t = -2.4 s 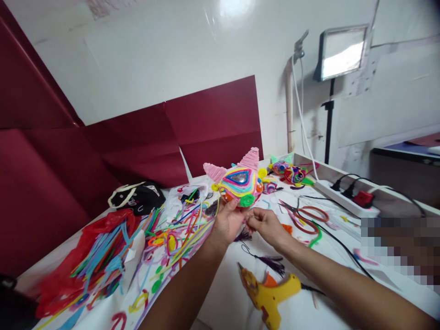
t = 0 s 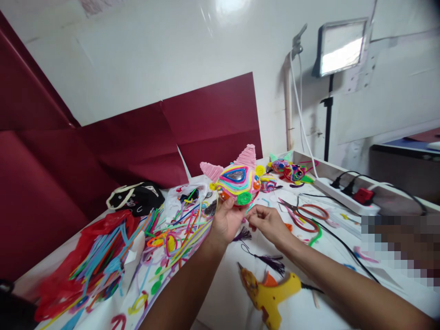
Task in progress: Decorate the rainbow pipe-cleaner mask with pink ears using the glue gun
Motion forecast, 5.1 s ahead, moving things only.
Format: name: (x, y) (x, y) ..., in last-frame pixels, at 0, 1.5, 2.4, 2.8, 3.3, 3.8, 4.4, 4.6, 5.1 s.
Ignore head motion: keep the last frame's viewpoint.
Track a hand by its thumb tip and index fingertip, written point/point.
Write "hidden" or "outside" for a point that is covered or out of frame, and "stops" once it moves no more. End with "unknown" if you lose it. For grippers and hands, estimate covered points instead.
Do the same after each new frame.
rainbow mask with pink ears: (236, 180) (237, 180) (235, 181) (230, 183) (227, 181) (230, 184) (225, 188) stops
left hand: (233, 197)/(231, 182) (234, 197)/(232, 183) (233, 198)/(230, 182) (227, 199)/(225, 183) (222, 196)/(224, 183) (225, 198)/(226, 184) (220, 201)/(220, 186) (221, 203)/(222, 187) (220, 206)/(220, 191)
right hand: (247, 218)/(248, 221) (247, 220)/(247, 223) (248, 220)/(249, 225) (254, 218)/(254, 224) (240, 218)/(240, 219) (241, 221)/(244, 227) (255, 213)/(258, 211) (245, 213)/(249, 203) (255, 208)/(256, 210)

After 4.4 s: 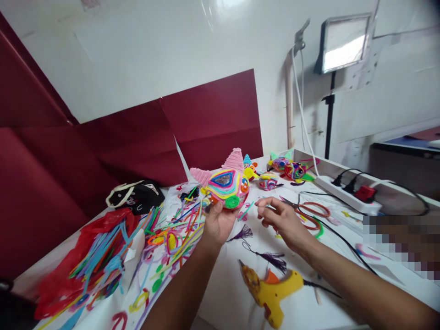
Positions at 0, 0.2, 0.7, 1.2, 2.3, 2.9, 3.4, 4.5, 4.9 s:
rainbow mask with pink ears: (226, 185) (228, 185) (226, 188) (224, 192) (224, 199) (228, 206) (222, 206) (226, 209) (227, 210)
left hand: (222, 198)/(221, 183) (223, 200)/(224, 184) (222, 203)/(221, 188) (220, 206)/(217, 189) (218, 214)/(216, 194) (223, 221)/(225, 203) (218, 222)/(220, 204) (219, 224)/(221, 211) (220, 225)/(226, 214)
right hand: (257, 210)/(259, 208) (247, 210)/(250, 200) (257, 205)/(258, 207) (257, 196)/(259, 203) (261, 200)/(265, 201) (242, 226)/(245, 228) (261, 204)/(261, 208) (256, 207)/(257, 215) (239, 241)/(239, 229)

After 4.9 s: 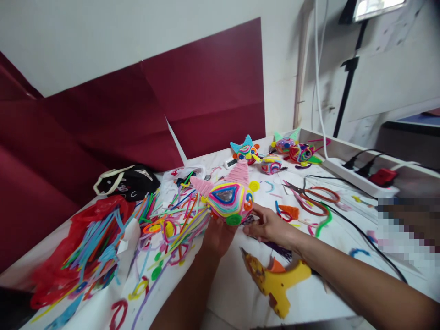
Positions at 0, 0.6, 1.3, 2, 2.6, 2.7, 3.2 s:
left hand: (221, 216)/(226, 203) (218, 215)/(221, 200) (218, 217)/(226, 205) (217, 211)/(220, 193) (231, 218)/(223, 193) (232, 219)/(222, 194) (235, 221)/(226, 195)
right hand: (242, 233)/(241, 218) (261, 197)/(261, 204) (247, 220)/(250, 227) (260, 198)/(260, 205) (243, 217)/(243, 205) (242, 218)/(241, 206) (242, 212)/(241, 201)

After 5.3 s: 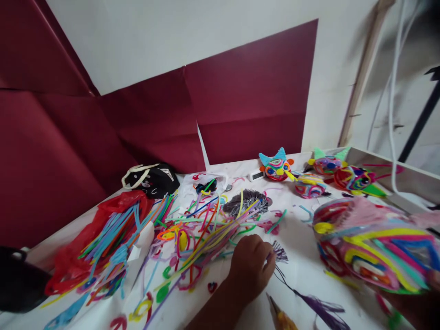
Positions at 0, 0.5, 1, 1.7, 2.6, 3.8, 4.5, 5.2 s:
rainbow mask with pink ears: hidden hidden (365, 245) (360, 235) (366, 227) (358, 227) (365, 228) (365, 226)
black and silver fuzzy bundle: (245, 204) (245, 204) (245, 204) (245, 204) (251, 195) (253, 211) (237, 202) (236, 204)
bunch of long pastel pipe cleaners: (213, 238) (213, 238) (213, 238) (208, 224) (204, 213) (200, 226) stops
left hand: (270, 252)/(270, 256) (267, 256)/(270, 272) (250, 237)/(255, 223) (218, 219)/(216, 215) (250, 190)/(246, 186) (267, 212)/(267, 210) (259, 214)/(260, 204) (248, 246)/(249, 213)

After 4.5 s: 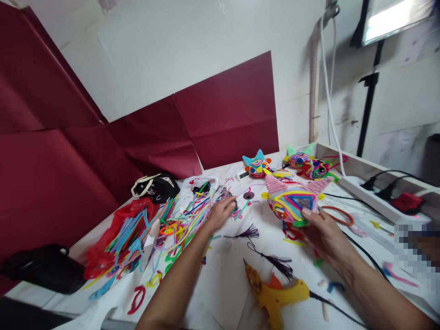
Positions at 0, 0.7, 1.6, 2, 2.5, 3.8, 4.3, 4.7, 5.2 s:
rainbow mask with pink ears: (294, 203) (296, 202) (292, 200) (283, 200) (245, 201) (230, 204) (227, 207) (220, 203) (219, 203)
purple tassel: (248, 234) (248, 234) (248, 234) (248, 234) (248, 234) (248, 234) (248, 234) (248, 234) (237, 235)
left hand: (235, 204)/(238, 197) (230, 229)/(231, 205) (230, 227)/(233, 210) (233, 221)/(235, 211) (236, 222)/(236, 202) (228, 213)/(226, 201) (226, 212)/(225, 200) (217, 207)/(215, 197) (218, 207)/(215, 197)
right hand: (299, 209)/(296, 197) (302, 208)/(299, 197) (300, 205)/(298, 194) (291, 208)/(288, 197) (248, 208)/(253, 203) (235, 211)/(238, 209) (232, 216)/(237, 211) (251, 203)/(252, 200) (235, 236)/(235, 233)

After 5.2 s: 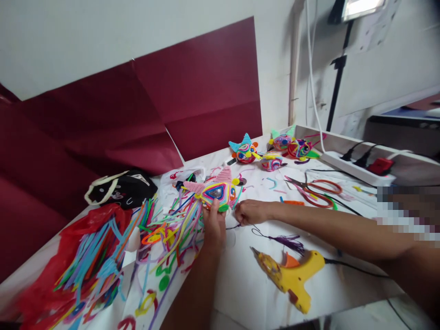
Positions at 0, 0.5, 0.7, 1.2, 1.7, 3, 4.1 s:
rainbow mask with pink ears: (217, 193) (221, 194) (224, 194) (227, 196) (230, 197) (235, 201) (233, 202)
yellow glue gun: (290, 276) (290, 276) (290, 276) (290, 276) (288, 274) (311, 203) (308, 207)
purple tassel: (240, 225) (267, 199) (269, 205) stops
left hand: (217, 198)/(209, 188) (220, 199)/(211, 188) (224, 199)/(215, 188) (227, 200)/(220, 188) (229, 203)/(222, 189) (230, 209)/(227, 197) (225, 210)/(225, 198)
right hand: (237, 227)/(234, 223) (267, 197)/(256, 199) (274, 194)/(263, 196) (317, 243)/(303, 241) (308, 276)/(284, 261) (306, 217)/(297, 210) (305, 218)/(300, 214)

